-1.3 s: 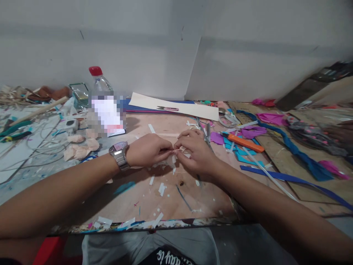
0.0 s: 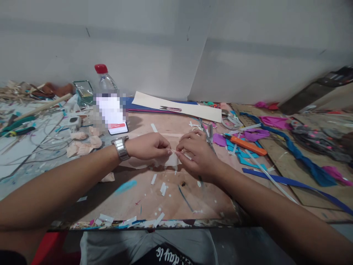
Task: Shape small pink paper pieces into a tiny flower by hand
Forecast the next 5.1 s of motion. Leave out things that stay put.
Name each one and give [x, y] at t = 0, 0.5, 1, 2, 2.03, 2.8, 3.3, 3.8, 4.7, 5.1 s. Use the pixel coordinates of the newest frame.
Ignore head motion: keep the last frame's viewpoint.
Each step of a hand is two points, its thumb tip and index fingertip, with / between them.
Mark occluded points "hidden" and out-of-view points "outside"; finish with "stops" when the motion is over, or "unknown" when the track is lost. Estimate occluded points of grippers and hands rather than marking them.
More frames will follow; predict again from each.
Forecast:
pale pink crepe paper strip: [167, 160] [164, 162] [155, 165] [154, 167] [154, 167] [168, 162] [171, 161] [173, 161] [162, 165] [161, 166]
left hand: [173, 154]/[163, 158] [173, 155]/[162, 159] [174, 155]/[163, 160] [175, 154]/[166, 160] [175, 154]/[166, 160] [175, 151]/[170, 158] [178, 153]/[172, 161] [175, 156]/[171, 161] [176, 159]/[164, 162] [177, 158]/[164, 162]
right hand: [177, 152]/[179, 154] [178, 153]/[177, 155] [174, 152]/[173, 154] [175, 152]/[171, 152] [175, 152]/[172, 151] [176, 152]/[176, 153] [179, 153]/[179, 155] [178, 153]/[178, 154] [181, 154]/[181, 158] [177, 156]/[178, 158]

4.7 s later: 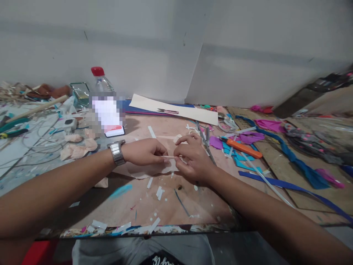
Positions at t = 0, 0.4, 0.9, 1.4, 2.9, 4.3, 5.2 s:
pale pink crepe paper strip: [158, 168] [157, 169] [152, 171] [150, 171] [150, 171] [165, 166] [160, 167]
left hand: [172, 162]/[159, 165] [173, 161]/[159, 165] [170, 159]/[165, 167] [159, 160]/[168, 165] [174, 156]/[160, 162] [175, 157]/[166, 164] [173, 156]/[164, 163]
right hand: [177, 157]/[177, 161] [173, 159]/[174, 161] [171, 155]/[170, 157] [172, 154]/[169, 158] [171, 155]/[168, 157] [175, 157]/[173, 159] [174, 155]/[173, 156]

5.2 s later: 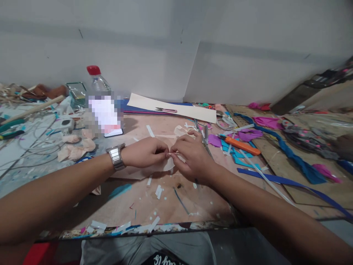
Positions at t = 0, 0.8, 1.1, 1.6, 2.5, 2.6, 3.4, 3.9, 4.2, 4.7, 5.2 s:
pale pink crepe paper strip: [159, 166] [167, 162] [167, 160] [154, 167] [150, 170] [150, 170] [149, 170] [147, 172] [147, 170] [150, 168] [165, 164]
left hand: [172, 155]/[163, 162] [172, 154]/[167, 160] [172, 152]/[164, 159] [170, 154]/[160, 161] [158, 159]/[160, 163] [157, 158]/[159, 163] [164, 159]/[161, 162] [161, 159]/[161, 163] [168, 154]/[160, 160] [171, 156]/[159, 160] [173, 154]/[168, 159]

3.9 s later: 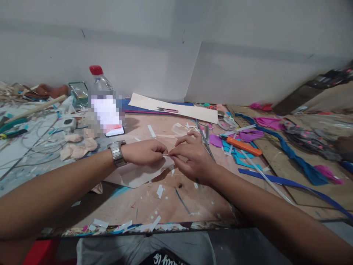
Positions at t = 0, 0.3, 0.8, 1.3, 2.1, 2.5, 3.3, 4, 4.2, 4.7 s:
pale pink crepe paper strip: [149, 172] [148, 170] [152, 168] [166, 164] [166, 163] [165, 164] [154, 167] [147, 174] stops
left hand: [162, 159]/[163, 163] [170, 154]/[161, 160] [172, 155]/[160, 159] [174, 154]/[169, 159] [171, 154]/[164, 159] [172, 155]/[161, 161] [172, 156]/[160, 163] [166, 161]/[160, 165] [162, 162]/[161, 166] [162, 163]/[161, 166]

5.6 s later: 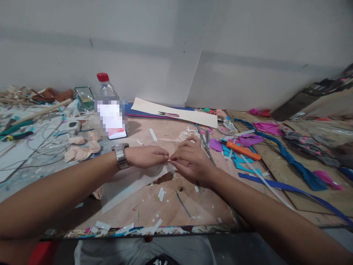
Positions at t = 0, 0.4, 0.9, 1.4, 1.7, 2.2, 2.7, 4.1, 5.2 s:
pale pink crepe paper strip: [147, 175] [148, 176] [151, 172] [163, 166] [165, 167] [167, 166] [168, 165] [168, 168] [160, 171]
left hand: [171, 159]/[163, 165] [171, 163]/[161, 165] [172, 160]/[162, 164] [174, 158]/[166, 162] [175, 157]/[169, 161] [177, 156]/[170, 159] [175, 157]/[169, 160] [174, 162]/[164, 165] [173, 163]/[162, 170]

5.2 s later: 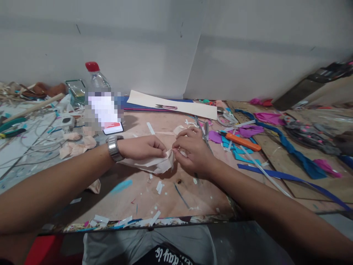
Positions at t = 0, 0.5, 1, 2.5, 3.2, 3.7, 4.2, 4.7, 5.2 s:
pale pink crepe paper strip: [158, 165] [153, 164] [157, 153] [160, 164] [145, 167] [143, 169] [140, 170] [150, 168] [155, 168]
left hand: [171, 156]/[160, 163] [165, 164]/[170, 169] [157, 157]/[167, 163] [174, 157]/[160, 161] [171, 157]/[160, 161] [166, 157]/[162, 162] [161, 161]/[167, 165] [160, 164]/[171, 164] [157, 162]/[169, 158]
right hand: [174, 150]/[174, 152] [175, 148]/[175, 149] [183, 137]/[183, 139] [172, 154]/[173, 156] [169, 154]/[171, 154] [169, 153]/[169, 155] [171, 152]/[167, 154] [177, 141]/[175, 142] [181, 136]/[178, 137]

